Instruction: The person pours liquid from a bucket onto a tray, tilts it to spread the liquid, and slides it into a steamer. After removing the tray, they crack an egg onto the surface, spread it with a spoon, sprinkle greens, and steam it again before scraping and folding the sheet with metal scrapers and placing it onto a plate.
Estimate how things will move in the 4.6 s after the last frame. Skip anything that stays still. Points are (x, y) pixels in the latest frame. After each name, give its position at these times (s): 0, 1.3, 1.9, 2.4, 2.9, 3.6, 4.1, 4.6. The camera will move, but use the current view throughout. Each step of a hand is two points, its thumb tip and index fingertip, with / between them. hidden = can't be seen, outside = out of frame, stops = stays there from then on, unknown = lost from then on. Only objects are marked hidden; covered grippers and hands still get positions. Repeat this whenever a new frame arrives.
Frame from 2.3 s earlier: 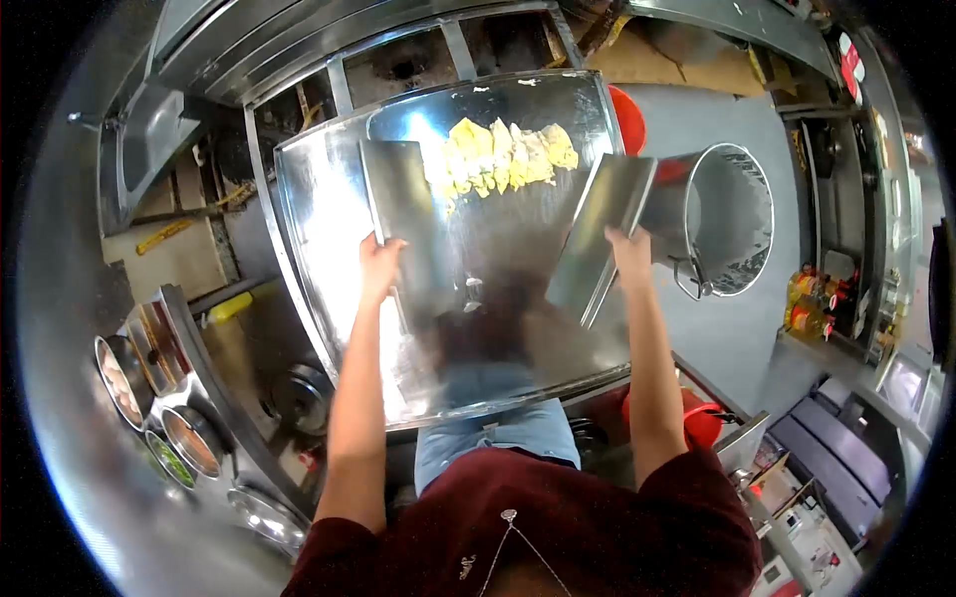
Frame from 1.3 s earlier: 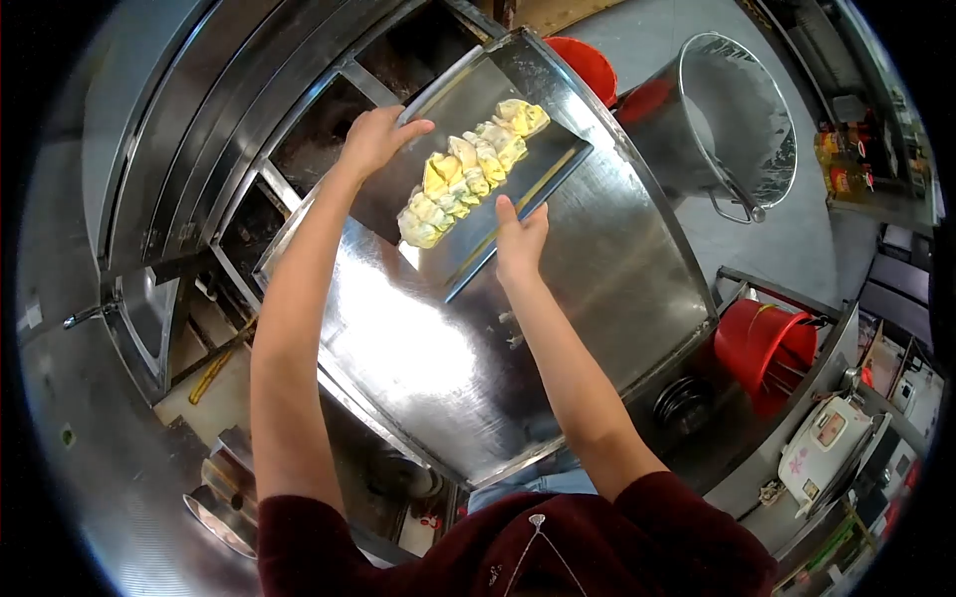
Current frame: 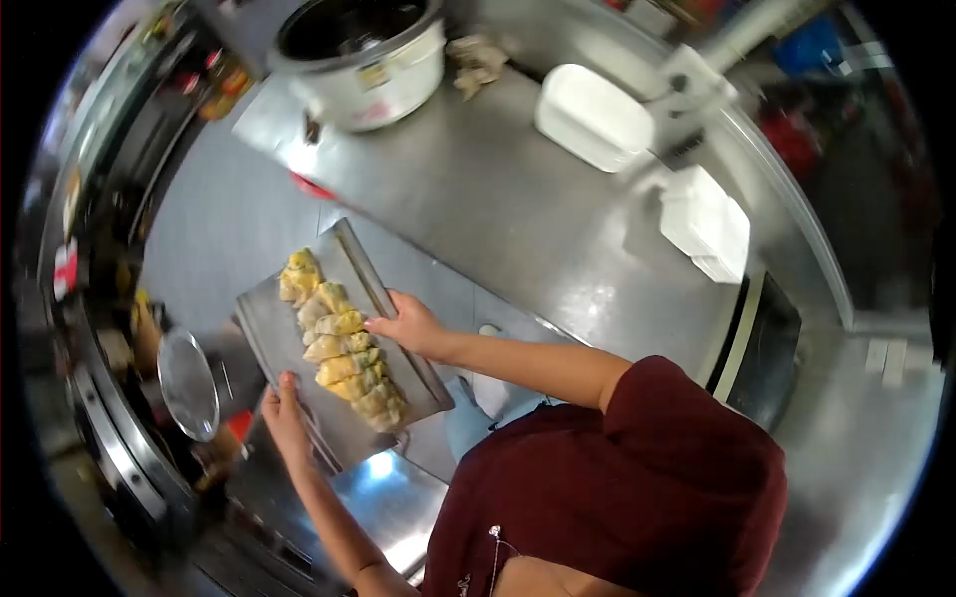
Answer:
wide metal scraper: (296, 373) (551, 205) (576, 174) (563, 160) (564, 182) (517, 274) (494, 246) (478, 175)
wide metal scraper: (373, 321) (615, 260) (629, 239) (618, 218) (628, 244) (582, 283) (562, 283) (514, 253)
yellow egg rice noodle roll: (341, 343) (602, 233) (619, 209) (605, 196) (611, 215) (559, 271) (543, 259) (503, 221)
white oblong plate: (596, 115) (596, 115) (596, 115) (594, 92) (569, 106) (482, 219) (495, 205) (495, 205)
left hand: (279, 384)/(289, 385) (566, 183)/(529, 196) (585, 115)/(569, 139) (564, 104)/(560, 131) (548, 130)/(547, 150) (475, 258)/(493, 277) (506, 225)/(485, 240) (487, 159)/(462, 159)
right hand: (357, 334)/(355, 319) (632, 249)/(627, 239) (645, 231)/(644, 224) (638, 213)/(639, 206) (641, 235)/(641, 224) (584, 274)/(579, 258) (569, 271)/(570, 258) (520, 238)/(532, 236)

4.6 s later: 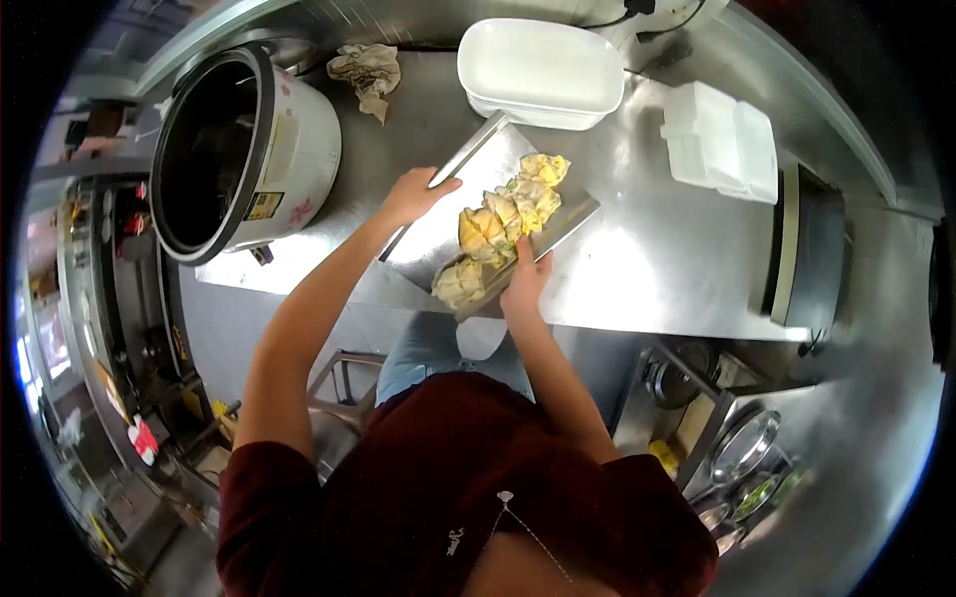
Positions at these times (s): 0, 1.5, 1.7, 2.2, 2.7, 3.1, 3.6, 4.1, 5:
wide metal scraper: (460, 197) (422, 165) (415, 169) (403, 181) (405, 193) (422, 249) (407, 264) (378, 316) (350, 366)
wide metal scraper: (526, 251) (545, 259) (545, 263) (551, 262) (572, 244) (586, 249) (595, 227) (611, 243) (504, 251)
yellow egg rice noodle roll: (503, 224) (505, 215) (506, 215) (499, 211) (501, 208) (501, 208) (501, 208) (501, 208) (479, 218)
left hand: (459, 181)/(440, 188) (403, 170)/(376, 180) (397, 174)/(373, 184) (386, 187)/(362, 197) (382, 202)/(364, 206) (403, 260)/(390, 252) (391, 278)/(383, 272) (365, 331)/(352, 351) (339, 379)/(336, 391)
right hand: (524, 237)/(536, 226) (551, 260)/(563, 255) (556, 262)/(568, 256) (560, 263)/(574, 256) (571, 250)/(587, 243) (585, 256)/(605, 252) (595, 235)/(617, 228) (619, 259)/(615, 240) (521, 253)/(509, 250)

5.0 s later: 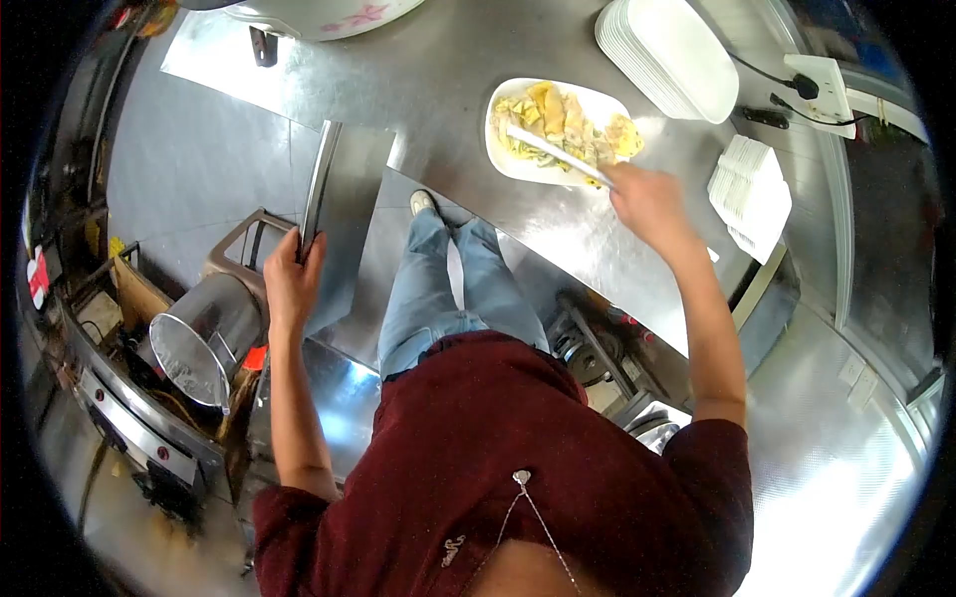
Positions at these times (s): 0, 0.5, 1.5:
wide metal scraper: (341, 224) (350, 217) (372, 207)
wide metal scraper: (600, 178) (607, 148) (678, 197)
left hand: (321, 236)/(306, 251) (327, 233)/(309, 248) (356, 212)/(329, 230)
right hand: (619, 188)/(603, 179) (624, 156)/(612, 149) (690, 211)/(682, 204)

